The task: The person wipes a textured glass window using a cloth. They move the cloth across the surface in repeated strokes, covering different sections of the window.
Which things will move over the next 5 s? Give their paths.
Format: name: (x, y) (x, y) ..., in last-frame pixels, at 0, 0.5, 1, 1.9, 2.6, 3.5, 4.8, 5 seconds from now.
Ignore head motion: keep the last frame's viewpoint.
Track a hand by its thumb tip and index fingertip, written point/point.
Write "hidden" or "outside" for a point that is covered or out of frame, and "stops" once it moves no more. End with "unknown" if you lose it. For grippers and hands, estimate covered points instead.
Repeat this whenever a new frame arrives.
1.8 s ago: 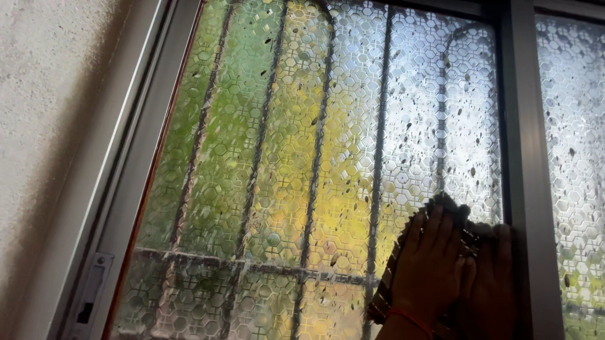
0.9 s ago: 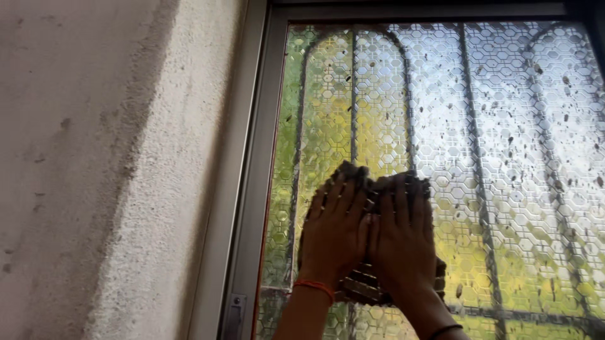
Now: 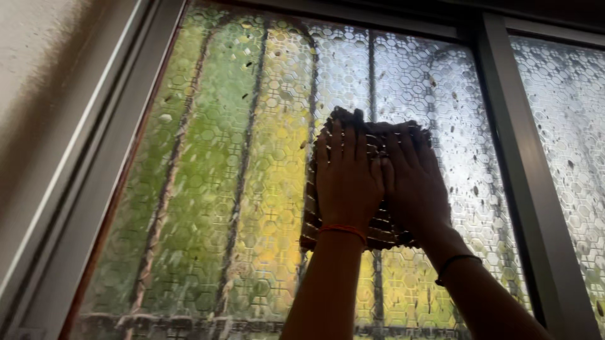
brown striped cloth: (372, 184) (454, 219) (453, 323) (172, 316) outside outside (199, 203) (237, 187)
left hand: (377, 158)/(357, 130) (468, 195)/(467, 162) (469, 309)/(460, 276) (170, 285)/(176, 241) outside/(260, 334) outside/(493, 321) (191, 175)/(177, 145) (230, 159)/(207, 128)
right hand: (385, 163)/(391, 135) (468, 203)/(477, 176) (465, 310)/(475, 275) (180, 288)/(200, 240) outside outside/(510, 334) (201, 181)/(207, 144) (240, 164)/(245, 130)

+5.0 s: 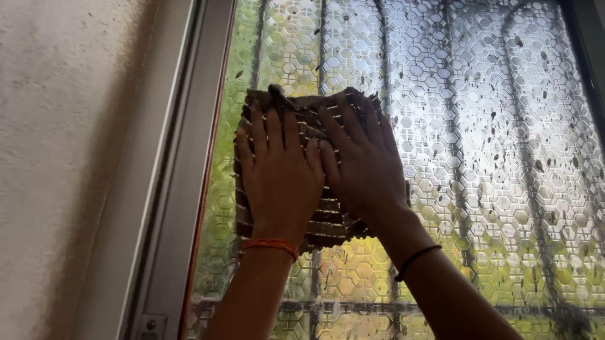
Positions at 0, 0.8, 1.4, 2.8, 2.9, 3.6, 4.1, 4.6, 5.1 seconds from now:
brown striped cloth: (320, 170) (550, 214) (491, 268) (298, 151) (303, 142) (288, 74) (291, 26) (317, 21) (424, 32)
left hand: (311, 141)/(283, 108) (569, 189)/(542, 156) (502, 243)/(516, 207) (295, 125)/(279, 82) (298, 113)/(284, 71) (280, 46)/(266, 11) (281, 4)/outside outside (436, 8)/outside
right hand: (323, 145)/(324, 108) (573, 193)/(574, 162) (500, 242)/(524, 204) (301, 124)/(296, 85) (306, 113)/(301, 76) (289, 46)/(288, 15) (287, 3)/outside outside (443, 6)/outside

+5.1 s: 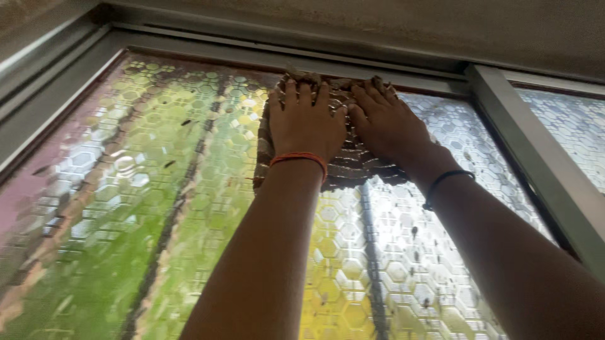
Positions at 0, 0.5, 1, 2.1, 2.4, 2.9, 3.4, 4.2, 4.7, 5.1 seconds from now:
brown striped cloth: (338, 130) (414, 142) (285, 128) (258, 115) (328, 123) (415, 132) (423, 159) (190, 128) (200, 106) (262, 107)
left hand: (342, 106)/(321, 79) (410, 122)/(399, 96) (271, 102)/(263, 76) (243, 89)/(224, 60) (317, 100)/(296, 71) (413, 116)/(382, 87) (419, 135)/(400, 106) (175, 99)/(163, 69) (187, 79)/(166, 50) (254, 84)/(234, 57)
right hand: (352, 105)/(356, 83) (420, 117)/(431, 103) (290, 105)/(309, 84) (263, 96)/(268, 73) (335, 106)/(336, 84) (420, 117)/(417, 96) (429, 130)/(436, 112) (188, 103)/(206, 78) (203, 84)/(213, 62) (275, 88)/(280, 67)

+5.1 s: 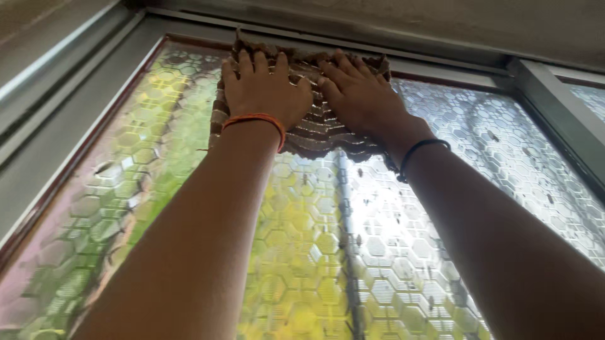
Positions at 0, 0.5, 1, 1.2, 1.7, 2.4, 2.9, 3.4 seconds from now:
brown striped cloth: (306, 104) (439, 125) (464, 173) (404, 170) (239, 173) (376, 220) (549, 264) (570, 339)
left hand: (303, 80)/(278, 51) (444, 113)/(416, 82) (458, 140)/(438, 115) (396, 141)/(380, 112) (218, 138)/(210, 100) (359, 176)/(326, 135) (570, 222)/(511, 174) (574, 288)/(539, 235)
right hand: (325, 84)/(325, 62) (448, 108)/(444, 89) (474, 142)/(479, 121) (421, 146)/(428, 117) (247, 140)/(271, 108) (395, 191)/(392, 151) (581, 248)/(568, 204) (570, 304)/(568, 260)

